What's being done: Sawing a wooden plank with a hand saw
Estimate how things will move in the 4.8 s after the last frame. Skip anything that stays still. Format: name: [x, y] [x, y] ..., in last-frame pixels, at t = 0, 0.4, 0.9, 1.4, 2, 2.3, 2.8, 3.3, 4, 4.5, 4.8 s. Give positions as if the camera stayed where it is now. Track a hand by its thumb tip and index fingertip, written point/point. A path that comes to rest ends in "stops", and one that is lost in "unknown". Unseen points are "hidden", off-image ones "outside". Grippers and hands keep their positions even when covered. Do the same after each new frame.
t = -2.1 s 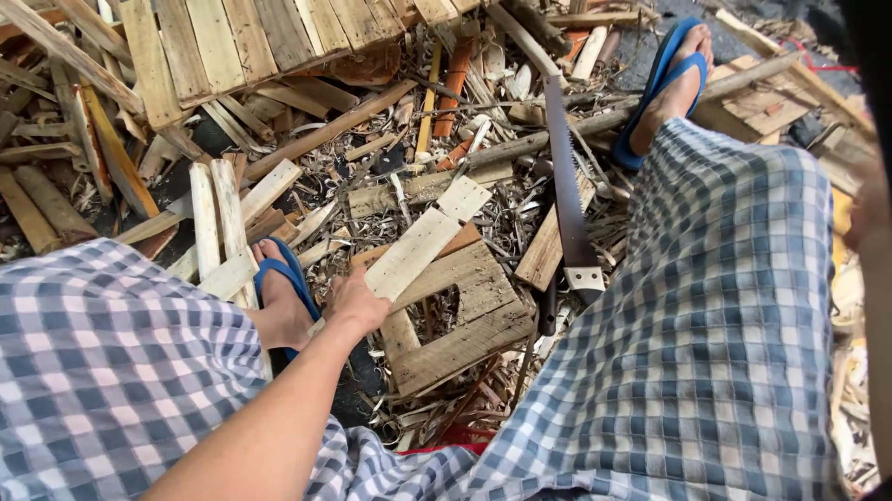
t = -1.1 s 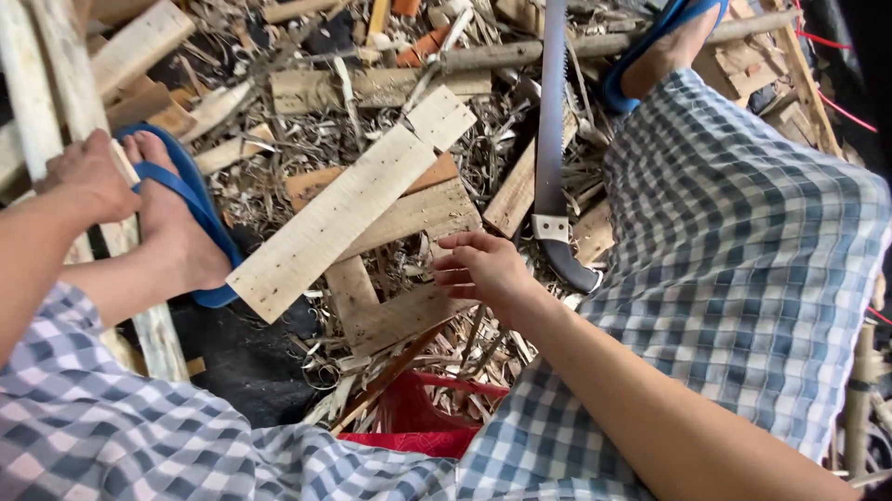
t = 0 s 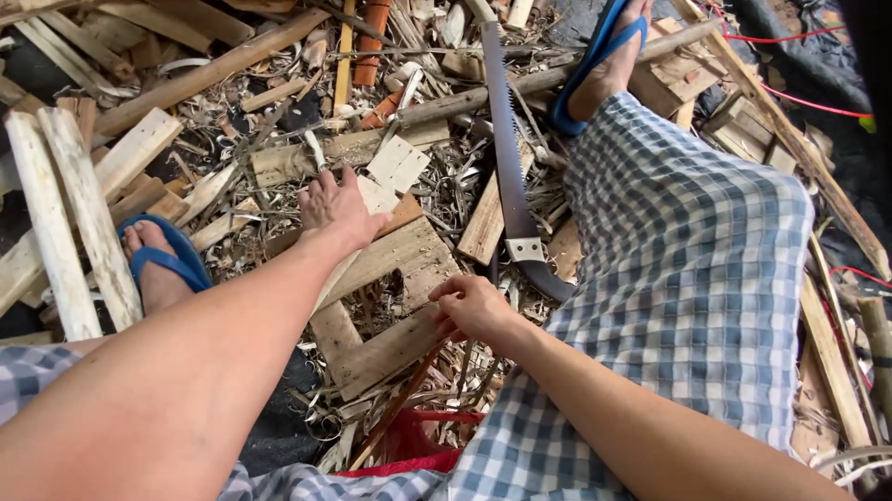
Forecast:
long notched pale plank: [392, 170] [392, 170] [428, 207] [411, 202] [412, 202] [411, 202] [412, 200] [409, 208] [415, 198] [408, 207] [402, 194]
shorter pale plank: [348, 237] [337, 261] [284, 261] [275, 248] [279, 250] [279, 250] [279, 249] [272, 260] [280, 245] [274, 253] [273, 240]
left hand: [387, 218]/[348, 172] [348, 281]/[328, 224] [326, 276]/[329, 213] [303, 258]/[311, 203] [311, 264]/[318, 209] [311, 265]/[317, 208] [310, 260]/[312, 206] [192, 268]/[167, 273] [186, 275]/[169, 272] [179, 282]/[162, 271] [163, 223]/[153, 218]
right hand: [446, 303]/[434, 301] [444, 306]/[432, 304] [450, 309]/[440, 308] [450, 312]/[440, 310] [450, 312]/[441, 311] [452, 313]/[442, 312] [457, 313]/[447, 313] [453, 312]/[443, 311] [454, 311]/[443, 309] [467, 304]/[456, 302] [480, 300]/[470, 299]

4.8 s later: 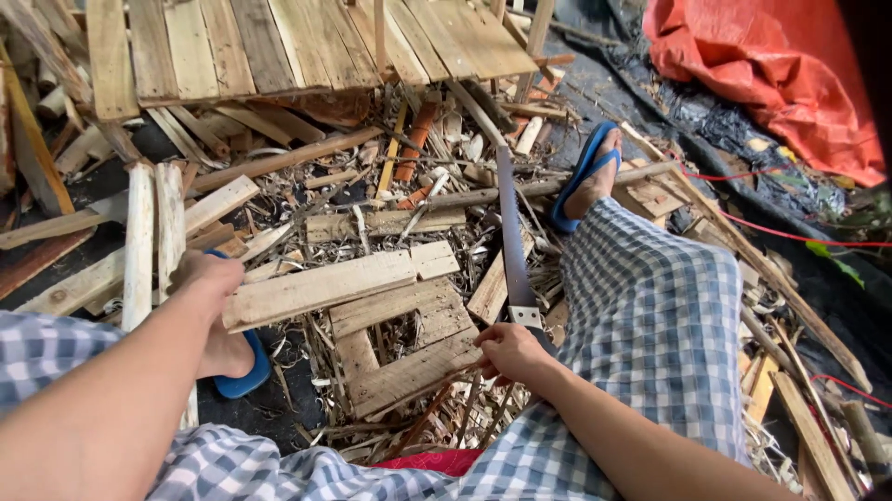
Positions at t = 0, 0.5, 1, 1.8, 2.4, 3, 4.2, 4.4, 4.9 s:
long notched pale plank: [432, 260] [432, 260] [432, 260] [411, 236] [420, 246] [420, 228] [418, 235] stops
shorter pale plank: [319, 289] [319, 289] [303, 276] [310, 282] [311, 289] [308, 273] [299, 286] stops
hand saw with black handle: [514, 257] [514, 257] [507, 238] [516, 243] [520, 199] [438, 264] [438, 278] stops
left hand: [229, 276]/[220, 273] [310, 230]/[307, 223] [357, 271]/[357, 233] [359, 289]/[357, 246] [370, 291]/[365, 253] [347, 279]/[358, 239] [364, 292]/[358, 250] [370, 267]/[358, 240] [378, 281]/[359, 245]
right hand: [487, 346]/[478, 347] [498, 328]/[489, 326] [515, 333]/[521, 333] [529, 336]/[555, 326] [501, 269]/[502, 275] [460, 340]/[471, 362] [467, 349]/[469, 359] stops

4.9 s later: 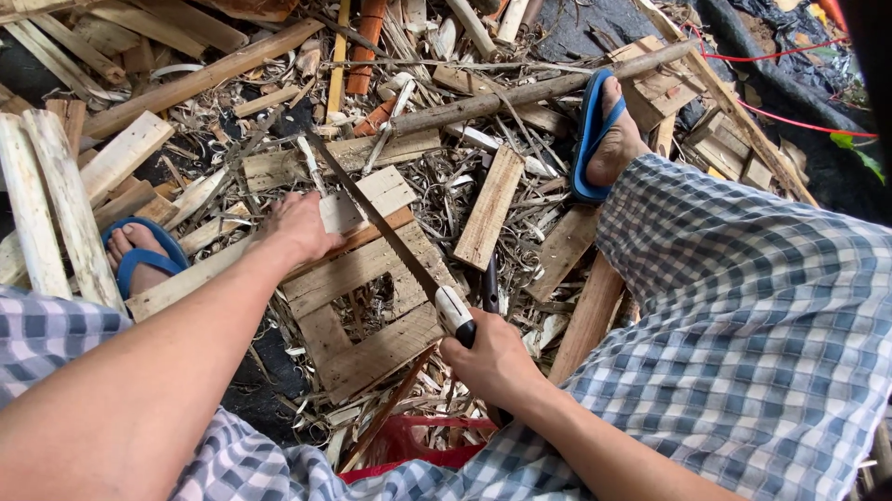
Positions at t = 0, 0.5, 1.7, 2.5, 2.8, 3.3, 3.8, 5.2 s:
long notched pale plank: [386, 191] [390, 188] [400, 201] [392, 192] [387, 200] [395, 196] [403, 212] [388, 203]
shorter pale plank: [244, 259] [248, 254] [266, 263] [256, 261] [253, 263] [262, 261] [266, 271] [254, 260]
hand saw with black handle: [411, 262] [419, 256] [397, 239] [415, 259] [416, 277] [393, 239] [392, 242] [387, 246]
left hand: [341, 245]/[314, 199] [323, 239]/[326, 231] [345, 247]/[332, 211] [332, 244]/[321, 212] [336, 254]/[322, 235] [326, 247]/[330, 227] [335, 254]/[333, 233] [341, 253]/[327, 220]
right hand: [449, 344]/[455, 343] [454, 345]/[461, 347] [411, 304]/[412, 275] [448, 336]/[446, 295] [454, 355]/[447, 307] [427, 314]/[425, 273] [415, 304]/[413, 275] [404, 309]/[403, 277]

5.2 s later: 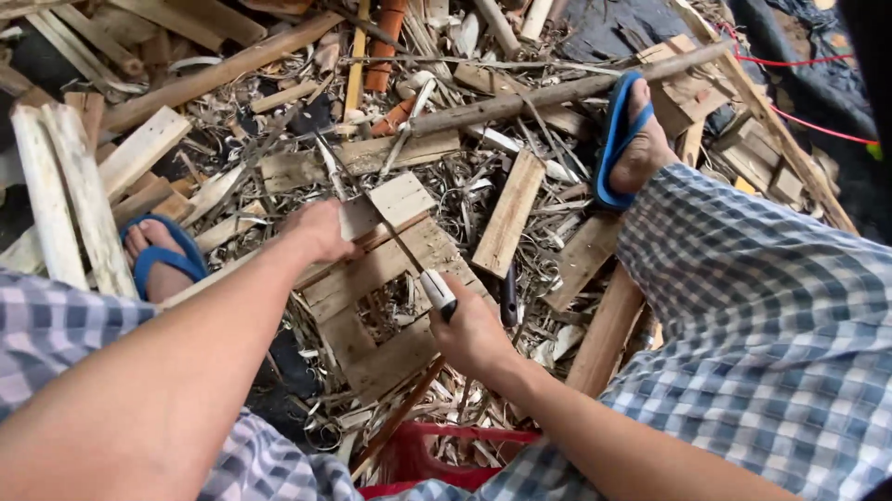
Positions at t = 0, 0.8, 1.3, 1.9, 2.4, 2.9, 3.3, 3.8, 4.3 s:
shorter pale plank: [265, 256] [288, 247] [264, 265] [254, 265] [254, 257] [256, 264] [264, 265] [260, 269] [259, 259]
hand saw with black handle: [407, 252] [408, 248] [396, 245] [428, 290] [428, 284] [420, 281] [430, 295] [420, 277] [421, 280]
right hand: [424, 317]/[422, 283] [442, 313]/[432, 277] [440, 316]/[436, 272] [453, 360]/[446, 316] [456, 351]/[446, 311] [449, 348]/[440, 304] [466, 361]/[453, 320] [452, 350]/[447, 308] [461, 360]/[446, 310]

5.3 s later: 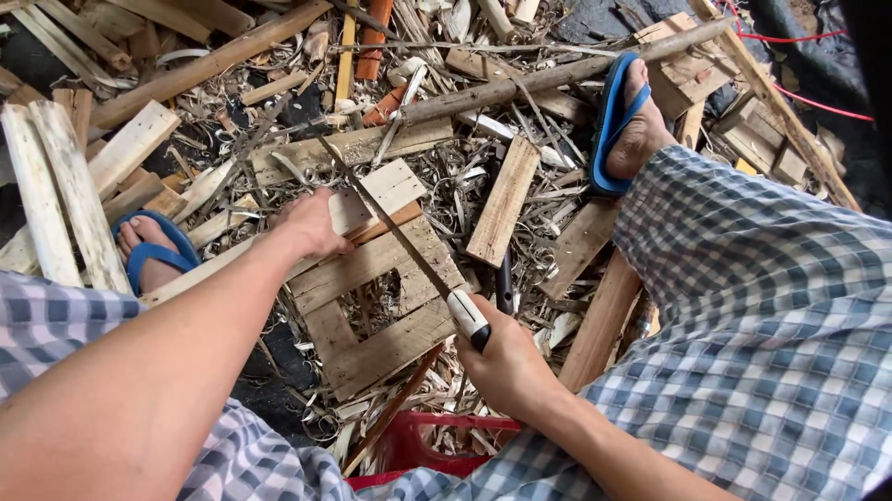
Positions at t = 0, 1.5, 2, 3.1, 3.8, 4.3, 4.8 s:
long notched pale plank: [393, 186] [398, 186] [399, 186] [393, 189] [389, 192] [387, 195] [379, 198]
shorter pale plank: [251, 250] [253, 257] [256, 255] [255, 259] [252, 275] [248, 278] [238, 287]
left hand: [348, 255]/[325, 206] [297, 265]/[281, 206] [297, 262]/[288, 208] [343, 245]/[317, 209] [312, 192]/[326, 240] [286, 223]/[279, 254] [293, 205]/[298, 228]

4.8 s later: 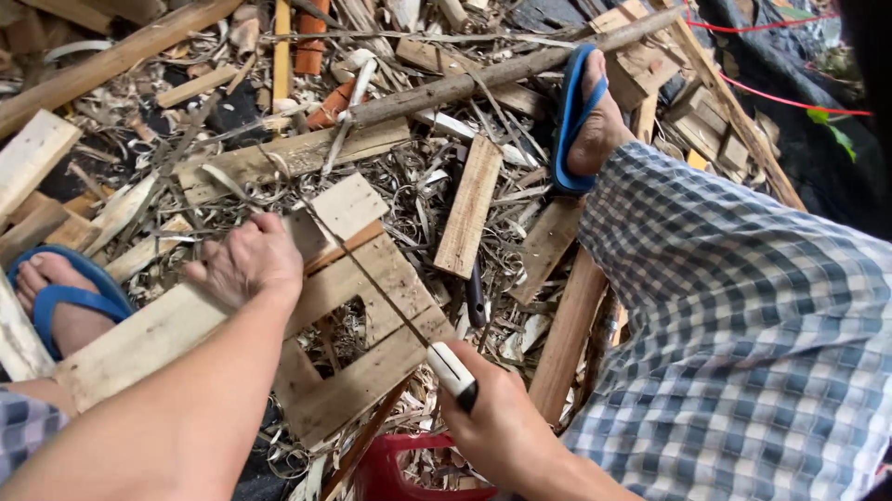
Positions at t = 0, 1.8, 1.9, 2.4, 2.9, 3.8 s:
shorter pale plank: [188, 312] [194, 302] [194, 300] [191, 286] [189, 298] [185, 296]
hand saw with black handle: [394, 308] [373, 227] [383, 242] [383, 278] [403, 301] [400, 300]
left hand: [251, 217]/[257, 241] [247, 216]/[248, 239] [254, 197]/[261, 218] [259, 177]/[259, 219] [267, 190]/[278, 245] [264, 192]/[283, 243]
right hand: [435, 382]/[419, 334] [417, 336]/[406, 296] [429, 346]/[416, 305] [436, 361]/[420, 316] [459, 393]/[438, 350] [443, 380]/[427, 347]

